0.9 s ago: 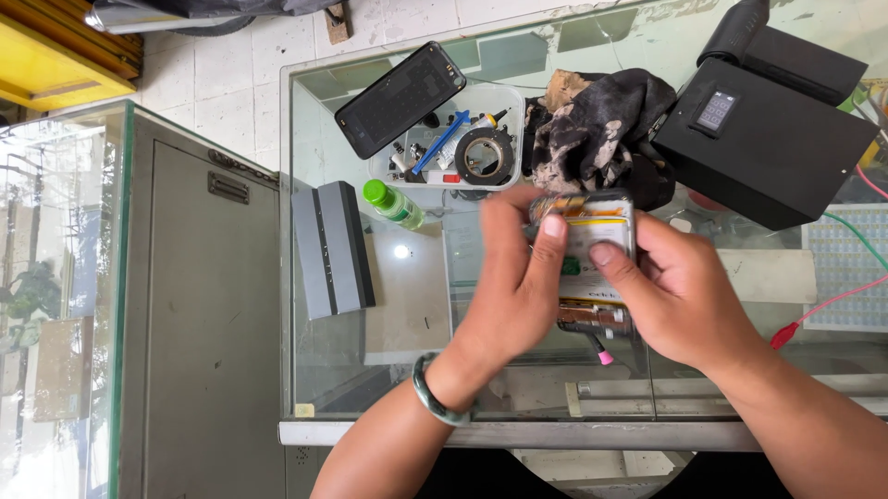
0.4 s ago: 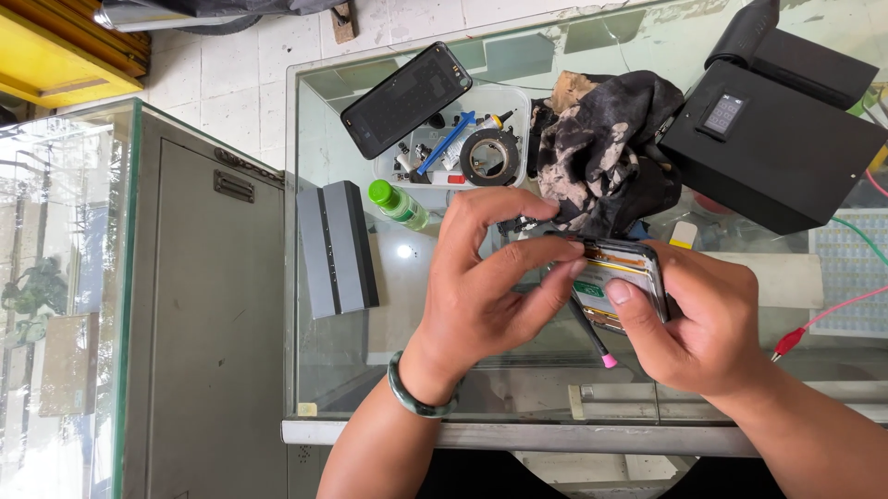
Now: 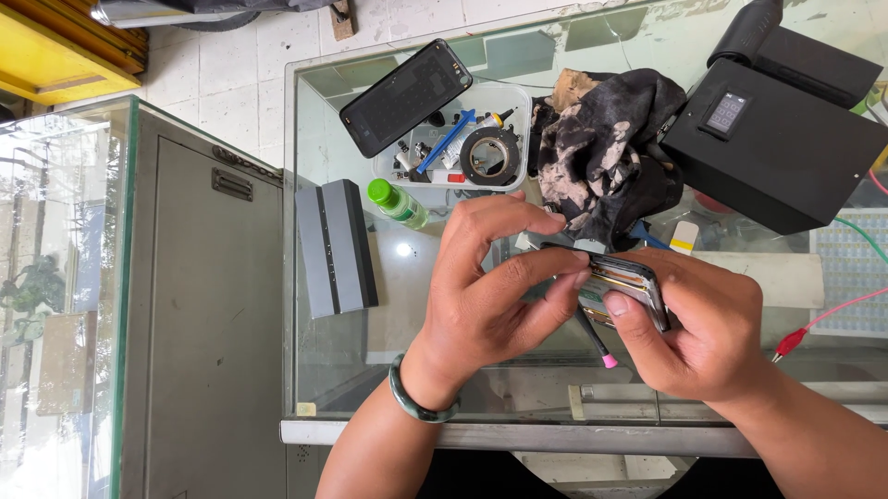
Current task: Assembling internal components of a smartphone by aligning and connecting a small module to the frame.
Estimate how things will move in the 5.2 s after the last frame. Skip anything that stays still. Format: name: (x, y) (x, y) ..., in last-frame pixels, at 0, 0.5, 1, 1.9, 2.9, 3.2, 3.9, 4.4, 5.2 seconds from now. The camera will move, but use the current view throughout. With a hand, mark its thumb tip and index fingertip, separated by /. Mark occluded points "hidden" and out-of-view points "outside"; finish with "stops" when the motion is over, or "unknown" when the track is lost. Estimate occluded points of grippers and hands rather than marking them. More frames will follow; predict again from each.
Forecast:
opened smartphone with exposed battery: (606, 288) (603, 290) (604, 289) (598, 284) (606, 327) (612, 322) (605, 320) (605, 327) (620, 313)
left hand: (574, 269)/(577, 260) (570, 270)/(575, 260) (567, 265)/(570, 259) (564, 254)/(562, 261) (574, 294)/(565, 249) (573, 288)/(575, 251) (578, 266)/(571, 236) (566, 244)/(564, 227) (604, 328)/(606, 301)
right hand: (619, 293)/(617, 288) (615, 292)/(607, 281) (614, 285)/(608, 283) (605, 284)/(607, 275) (630, 322)/(617, 295) (637, 314)/(649, 332) (621, 301)/(604, 304) (614, 296)/(590, 292) (603, 305)/(587, 291)

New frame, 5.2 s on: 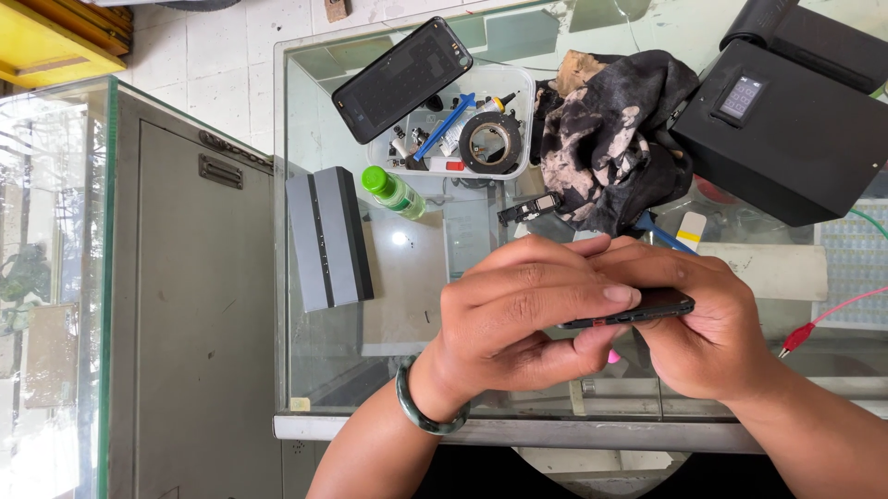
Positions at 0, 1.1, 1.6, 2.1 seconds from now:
opened smartphone with exposed battery: (631, 310) (641, 208) (557, 284) (524, 333)
left hand: (615, 327)/(618, 299) (569, 240)/(560, 156) (498, 233)/(528, 239) (531, 255)/(524, 252)
right hand: (611, 301)/(594, 286) (664, 216)/(653, 179) (691, 184)/(619, 201) (595, 326)/(557, 317)

